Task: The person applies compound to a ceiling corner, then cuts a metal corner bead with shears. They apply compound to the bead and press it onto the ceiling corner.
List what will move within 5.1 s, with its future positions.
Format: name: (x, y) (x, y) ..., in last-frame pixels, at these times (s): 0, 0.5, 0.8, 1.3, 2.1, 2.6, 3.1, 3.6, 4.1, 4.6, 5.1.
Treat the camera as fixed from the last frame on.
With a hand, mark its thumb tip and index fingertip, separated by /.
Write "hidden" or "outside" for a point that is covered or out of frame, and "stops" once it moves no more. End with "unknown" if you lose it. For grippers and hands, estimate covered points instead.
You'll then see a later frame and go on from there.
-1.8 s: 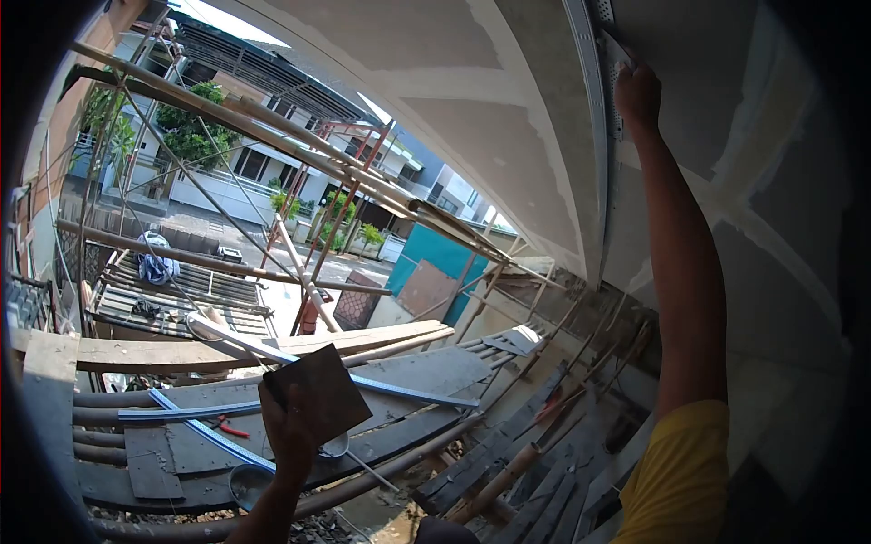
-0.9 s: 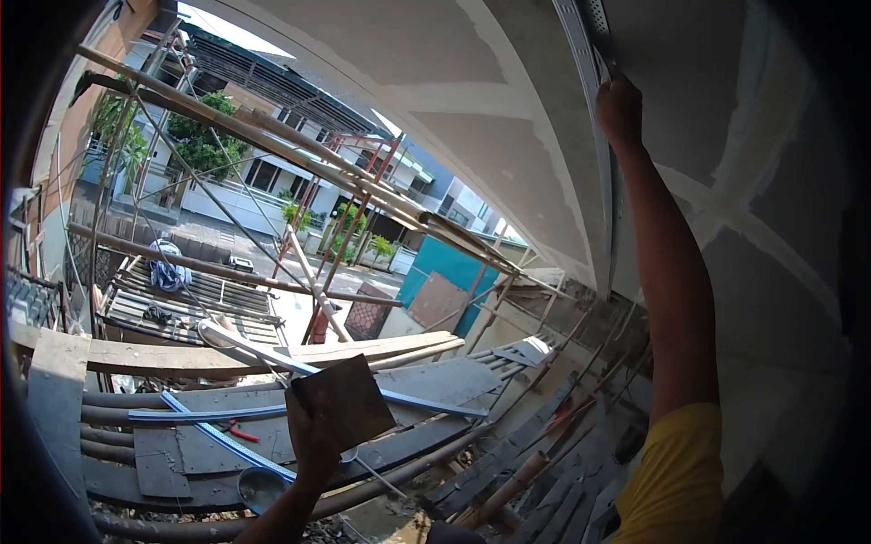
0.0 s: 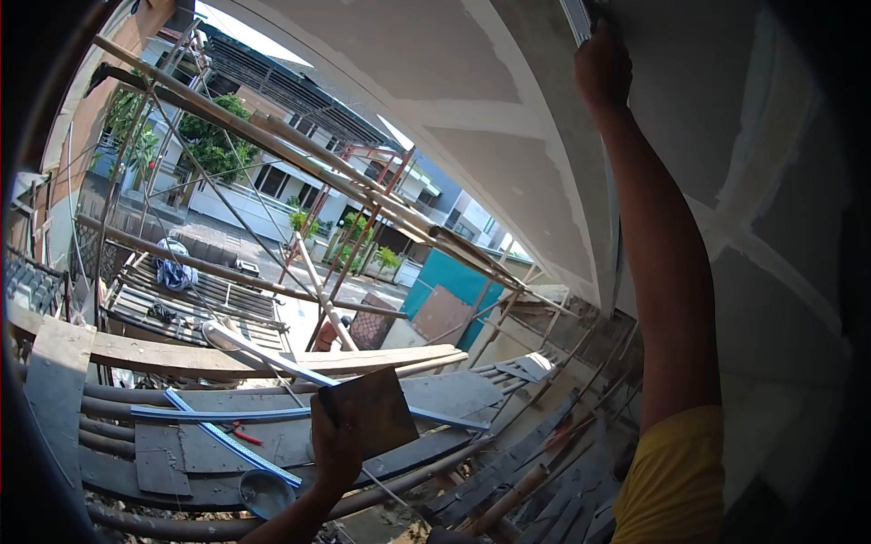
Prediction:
wide metal scraper with black grip: (369, 416) (370, 417) (374, 418) (377, 419) (391, 427) (385, 428) (391, 432) (391, 430) (391, 427) (383, 416) (371, 411)
narrow metal scraper with black grip: (599, 19) (602, 30) outside outside outside outside outside (589, 10) (609, 70) (611, 151) (460, 339)
left hand: (348, 404)/(339, 394) (350, 407)/(338, 393) (354, 407)/(343, 394) (357, 409)/(344, 396) (372, 417)/(359, 405) (365, 418)/(353, 400) (373, 421)/(357, 403) (372, 420)/(358, 406) (371, 419)/(358, 407) (361, 405)/(360, 396) (351, 398)/(356, 377)
right hand: (591, 37)/(596, 29) (597, 46)/(597, 20) outside (585, 18)/outside outside (579, 3)/outside outside (592, 37)/(595, 5) (604, 98)/(612, 65) (619, 175)/(619, 145) (476, 365)/(454, 357)

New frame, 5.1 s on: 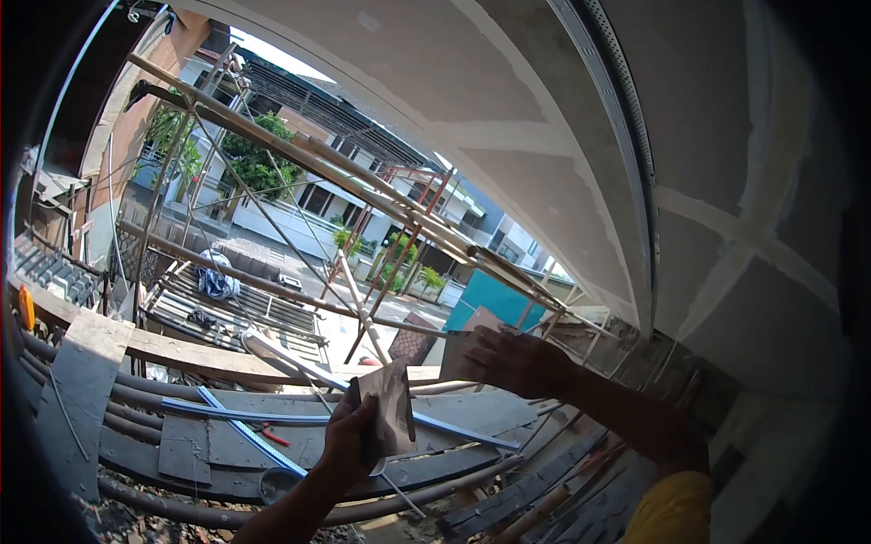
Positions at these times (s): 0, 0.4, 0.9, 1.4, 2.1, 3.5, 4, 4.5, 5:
wide metal scraper with black grip: (385, 409) (378, 401) (386, 412) (380, 414) (382, 418) (341, 391) (327, 384) (350, 399) (347, 399)
narrow metal scraper with black grip: (474, 347) (591, 14) outside outside outside (393, 358) (528, 14) outside outside
left hand: (368, 396)/(375, 378) (355, 388)/(361, 374) (361, 401)/(367, 381) (354, 397)/(363, 385) (356, 399)/(365, 387) (321, 375)/(319, 360) (302, 371)/(304, 363) (326, 386)/(323, 371) (322, 385)/(322, 376)
right hand: (488, 373)/(467, 364) (597, 30)/(598, 24) outside outside outside (415, 402)/(388, 390) (537, 19)/(536, 8) outside outside

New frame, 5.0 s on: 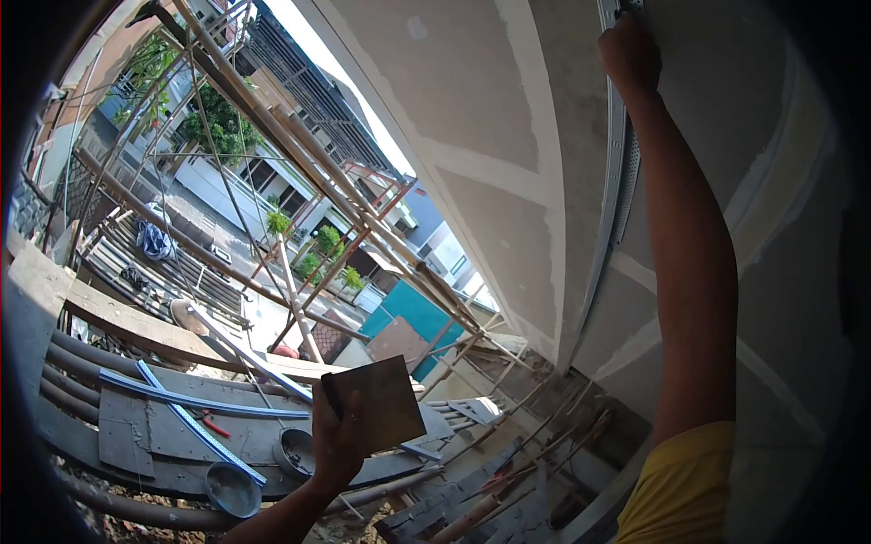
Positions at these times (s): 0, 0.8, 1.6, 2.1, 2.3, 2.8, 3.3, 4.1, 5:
wide metal scraper with black grip: (376, 407) (376, 408) (377, 410) (383, 412) (392, 416) (394, 422) (387, 422) (374, 485) (315, 536)
narrow metal scraper with black grip: (625, 10) (651, 27) (635, 70) (640, 70) (633, 43) (631, 109) (581, 283) (389, 510) outside
left hand: (355, 393)/(343, 382) (356, 398)/(342, 380) (356, 398)/(342, 380) (368, 402)/(350, 385) (378, 407)/(362, 389) (382, 411)/(364, 391) (377, 405)/(375, 399) (377, 475)/(355, 470) (314, 529)/(288, 528)
right hand: (614, 30)/(623, 27) (654, 39)/(662, 44) (636, 96)/(637, 72) (638, 95)/(639, 67) (633, 58)/(638, 40) (635, 130)/(635, 98) (582, 296)/(583, 270) (405, 515)/(402, 506) (353, 543)/(349, 542)

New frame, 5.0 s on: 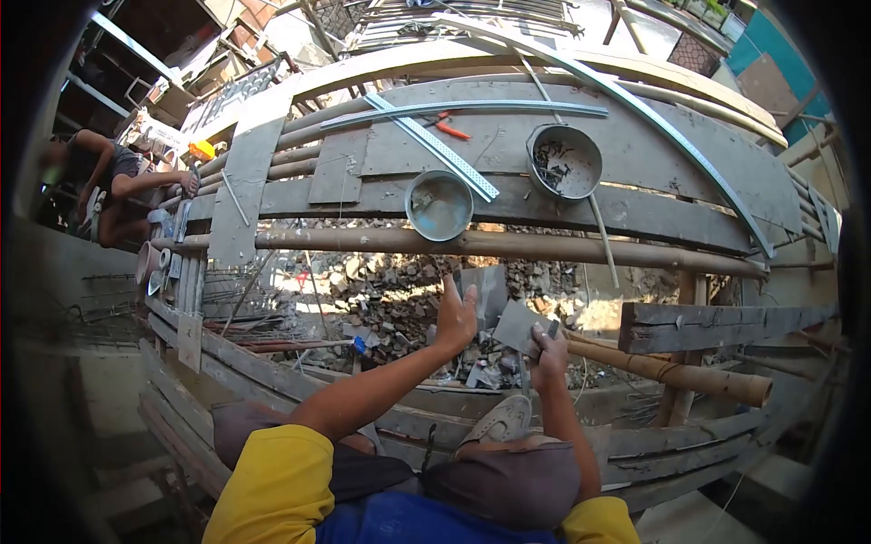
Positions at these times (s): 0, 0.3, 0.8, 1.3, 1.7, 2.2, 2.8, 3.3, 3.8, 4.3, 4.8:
wide metal scraper with black grip: (480, 294) (455, 268) (415, 218) (422, 212) stops
narrow metal scraper with black grip: (524, 329) (474, 280) (459, 200) stops
orange-handled shears: (446, 125) (446, 125) (446, 125) (446, 125) (446, 132) (476, 109) (469, 141) (478, 117) (423, 157) (383, 198) (444, 198)
short perforated metal corner bead: (434, 146) (434, 146) (434, 146) (434, 146) (434, 146) (434, 146) (434, 146) (454, 137) (403, 187) (342, 155) (432, 183)
left hand: (472, 285)/(449, 271) (451, 266)/(427, 256) (411, 221)/(392, 218) (362, 283)/(348, 275) (269, 356)/(262, 352) (287, 359)/(280, 349) (296, 346)/(291, 337) (294, 327)/(289, 317) (368, 214)/(376, 220) (356, 166)/(376, 177) (430, 202)/(444, 204)
right hand: (539, 325)/(538, 320) (489, 301)/(487, 293) (462, 187)/(469, 180) (459, 142)/(457, 132) (456, 137)/(459, 140) (480, 123)/(489, 126) (467, 170)/(479, 162) (481, 146)/(490, 145) (415, 192)/(423, 190) (398, 226)/(423, 224) (437, 244)/(453, 196)

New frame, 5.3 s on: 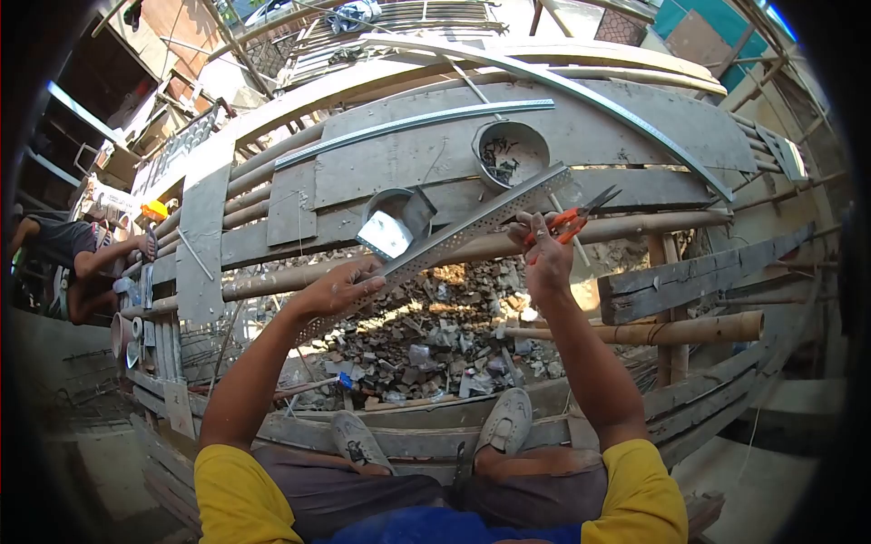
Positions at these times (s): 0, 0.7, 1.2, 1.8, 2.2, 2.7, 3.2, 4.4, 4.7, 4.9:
orange-handled shears: (572, 218) (496, 243) (467, 276) (465, 281) (464, 282) (465, 285) (462, 292) (467, 291) stops
short perforated metal corner bead: (433, 249) (403, 286) (383, 276) (385, 280) (386, 279) (387, 281) (380, 281) (386, 304) (381, 303) (379, 305)
left hand: (383, 283)/(382, 271) (439, 263)/(434, 255) (416, 261)/(412, 264) (433, 261)/(422, 262) (437, 260)/(427, 262) (436, 260)/(426, 267) (423, 266)/(409, 262) (425, 252)/(407, 251) (434, 259)/(424, 261) (436, 261)/(429, 269)
right hand: (534, 214)/(540, 217) (468, 263)/(475, 259) (458, 295)/(470, 280) (459, 295)/(469, 286) (463, 293)/(469, 291) (459, 296)/(471, 300) (458, 307)/(465, 300) (461, 307)/(476, 304) stops

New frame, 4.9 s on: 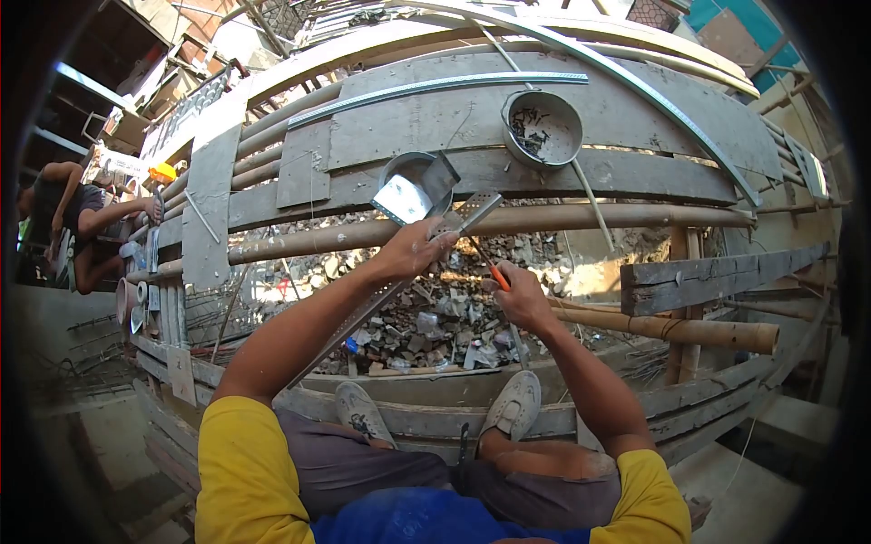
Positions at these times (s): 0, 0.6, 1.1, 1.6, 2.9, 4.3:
orange-handled shears: (493, 268) (490, 270) (489, 272) (490, 272) (508, 268) (514, 248)
short perforated metal corner bead: (395, 280) (396, 285) (395, 285) (393, 283) (393, 254) (364, 258)
left hand: (460, 234)/(450, 242) (462, 235)/(451, 245) (460, 235)/(451, 244) (459, 235)/(449, 244) (447, 234)/(438, 233) (449, 275)/(429, 269)
right hand: (484, 283)/(500, 282) (484, 284)/(499, 284) (483, 283)/(496, 284) (483, 285)/(496, 285) (494, 280)/(503, 276) (494, 269)/(504, 270)

